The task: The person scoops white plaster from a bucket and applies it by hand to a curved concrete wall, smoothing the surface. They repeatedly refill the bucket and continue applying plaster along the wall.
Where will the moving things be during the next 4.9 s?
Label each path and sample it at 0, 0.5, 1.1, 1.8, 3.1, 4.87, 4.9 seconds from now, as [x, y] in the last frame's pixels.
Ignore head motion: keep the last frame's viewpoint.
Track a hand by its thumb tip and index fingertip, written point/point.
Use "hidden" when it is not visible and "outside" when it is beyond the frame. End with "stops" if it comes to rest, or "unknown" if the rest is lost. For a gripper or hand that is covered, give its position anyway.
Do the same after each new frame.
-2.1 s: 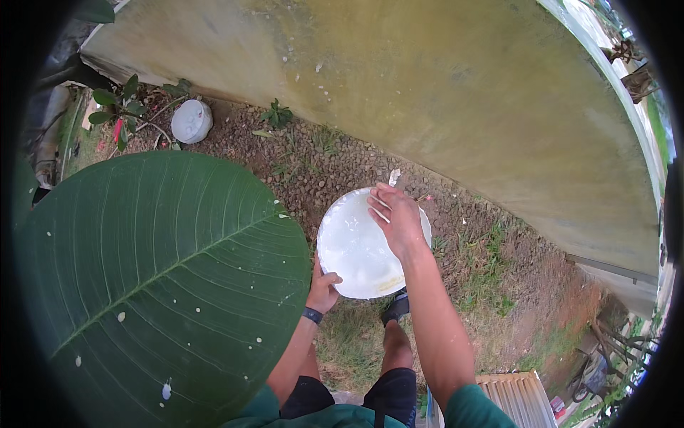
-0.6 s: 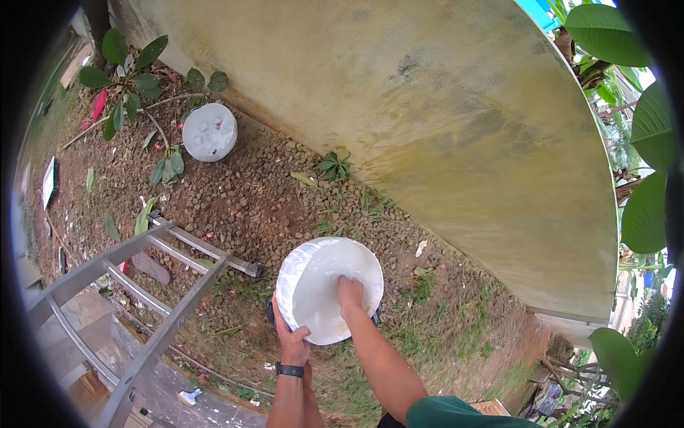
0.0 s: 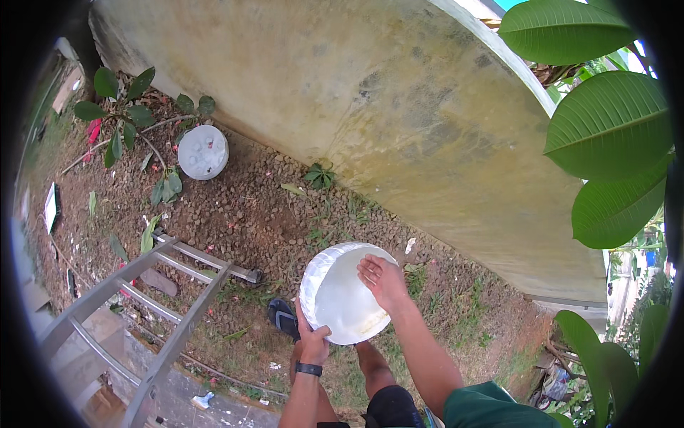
white plastic plaster bucket: [348, 293] [350, 292] [337, 288] [313, 279] [322, 291] [291, 269] [290, 269]
left hand: [328, 332]/[301, 296] [332, 334]/[304, 302] [325, 331]/[297, 303] [297, 320]/[274, 288] [304, 331]/[279, 301] [279, 317]/[252, 282] [277, 317]/[249, 281]
right hand: [376, 257]/[366, 258] [480, 180]/[463, 160] [353, 265]/[345, 267] [338, 259]/[324, 260] [337, 286]/[331, 286] [331, 196]/[317, 194] [324, 216]/[314, 218]

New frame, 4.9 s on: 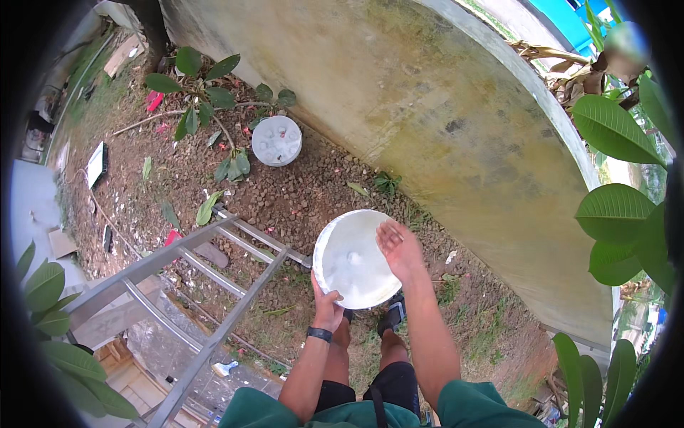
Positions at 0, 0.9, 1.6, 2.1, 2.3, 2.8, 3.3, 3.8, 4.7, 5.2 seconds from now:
white plastic plaster bucket: [359, 259] [373, 265] [390, 259] [400, 245] [398, 244] [388, 258] [390, 256] [386, 237] [394, 241] [399, 244]
left hand: [341, 298]/[319, 264] [352, 303]/[329, 268] [373, 299]/[346, 268] [385, 287]/[359, 257] [385, 287]/[357, 257] [374, 291]/[348, 266] [369, 287]/[346, 256] [371, 269]/[347, 243] [383, 271]/[356, 251] [390, 277]/[363, 260]
right hand: [399, 221]/[389, 220] [383, 258]/[378, 259] [413, 243]/[404, 241] [477, 146]/[460, 140] [410, 233]/[403, 234] [457, 143]/[437, 132] [404, 262]/[399, 263] [420, 176]/[408, 175] [408, 170]/[397, 171] [413, 234]/[409, 233]

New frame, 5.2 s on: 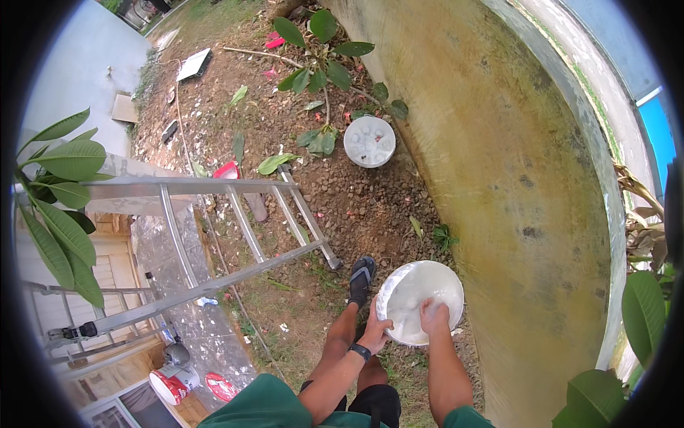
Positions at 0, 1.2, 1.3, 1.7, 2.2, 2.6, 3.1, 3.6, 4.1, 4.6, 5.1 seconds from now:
white plastic plaster bucket: [419, 303] [390, 251] [387, 244] [394, 239] [397, 257] [402, 262] [395, 256] [407, 296] [408, 314] [399, 301] [401, 305]
left hand: [394, 326]/[380, 296] [365, 280]/[350, 251] [362, 273]/[347, 244] [364, 269]/[351, 238] [370, 286]/[355, 254] [373, 290]/[358, 257] [371, 285]/[354, 255] [380, 329]/[363, 294] [391, 352]/[367, 319] [385, 334]/[365, 306] [386, 339]/[362, 308]
right hand: [437, 301]/[434, 298] [454, 24]/[430, 25] [438, 58]/[423, 63] [419, 240]/[412, 242] [457, 101]/[440, 93] [418, 261]/[411, 261] [431, 213]/[424, 212] [424, 292]/[417, 294] [425, 314]/[420, 314] [447, 258]/[433, 256] [459, 242]/[446, 235]

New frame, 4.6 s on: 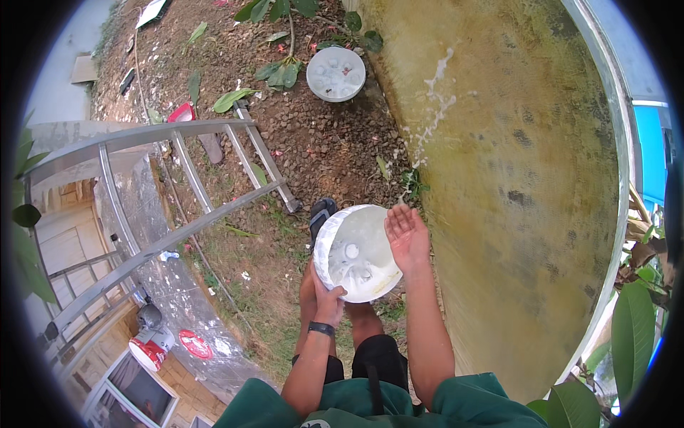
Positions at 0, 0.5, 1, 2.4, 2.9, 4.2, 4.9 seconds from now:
white plastic plaster bucket: [360, 254] [362, 257] [376, 273] [373, 271] [368, 262] [336, 177] [341, 119]
left hand: [345, 292]/[323, 257] [346, 296]/[320, 259] [354, 308]/[335, 269] [353, 305]/[334, 267] [346, 298]/[326, 259] [308, 215]/[290, 183] [317, 153]/[291, 132]
right hand: [417, 210]/[400, 205] [431, 193]/[417, 183] [395, 254]/[387, 251] [398, 248]/[388, 246] [386, 253]/[378, 254] [357, 166]/[349, 166] [377, 114]/[369, 114]

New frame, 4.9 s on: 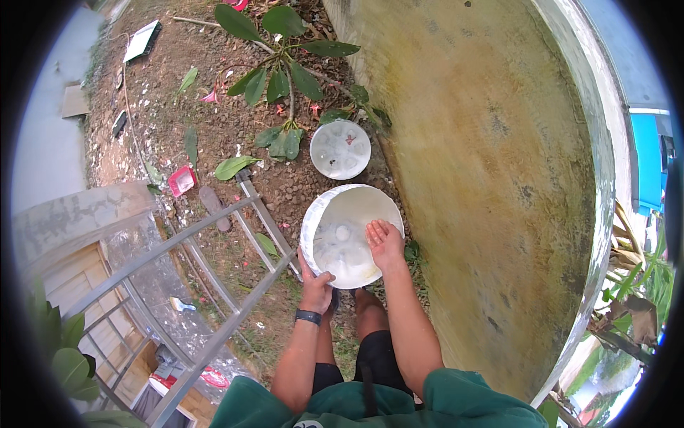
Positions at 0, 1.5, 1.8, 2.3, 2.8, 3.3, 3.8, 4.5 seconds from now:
white plastic plaster bucket: [352, 235] [307, 200] [303, 208] [306, 211] [327, 218] [373, 270] [379, 284] [346, 312]
left hand: [333, 279]/[304, 244] [282, 238]/[263, 206] [280, 246]/[260, 217] [286, 255]/[265, 228] [307, 266]/[280, 232] [355, 314]/[324, 274] [362, 332]/[329, 292] [339, 352]/[299, 318]
right hand: [384, 221]/[376, 219] [433, 51]/[438, 37] [439, 175]/[425, 146] [489, 245]/[476, 211] [471, 219]/[471, 196] [385, 247]/[385, 259] [474, 116]/[465, 73] [358, 291]/[359, 289]

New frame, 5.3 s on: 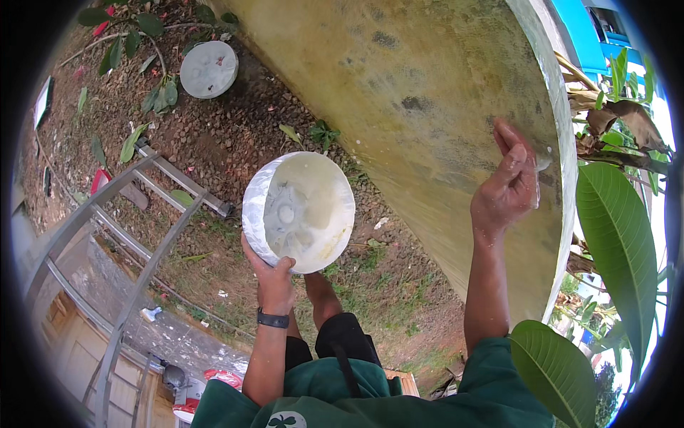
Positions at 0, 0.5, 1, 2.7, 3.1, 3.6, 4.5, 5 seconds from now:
white plastic plaster bucket: [298, 212] [279, 241] [267, 228] [316, 158] [266, 175] [195, 201] [171, 24] [137, 115]
left hand: [292, 263]/[249, 231] [278, 291]/[239, 267] [265, 282]/[229, 259] [310, 215]/[257, 191] [258, 229]/[223, 207] [186, 252]/[166, 236] [161, 49]/[127, 81] [116, 152]/[108, 166]
right hand: [505, 142]/[500, 125] [416, 159]/[394, 133] [339, 51]/[319, 22] [400, 162]/[400, 142] [359, 45]/[332, 16] outside [315, 37]/[296, 24] outside

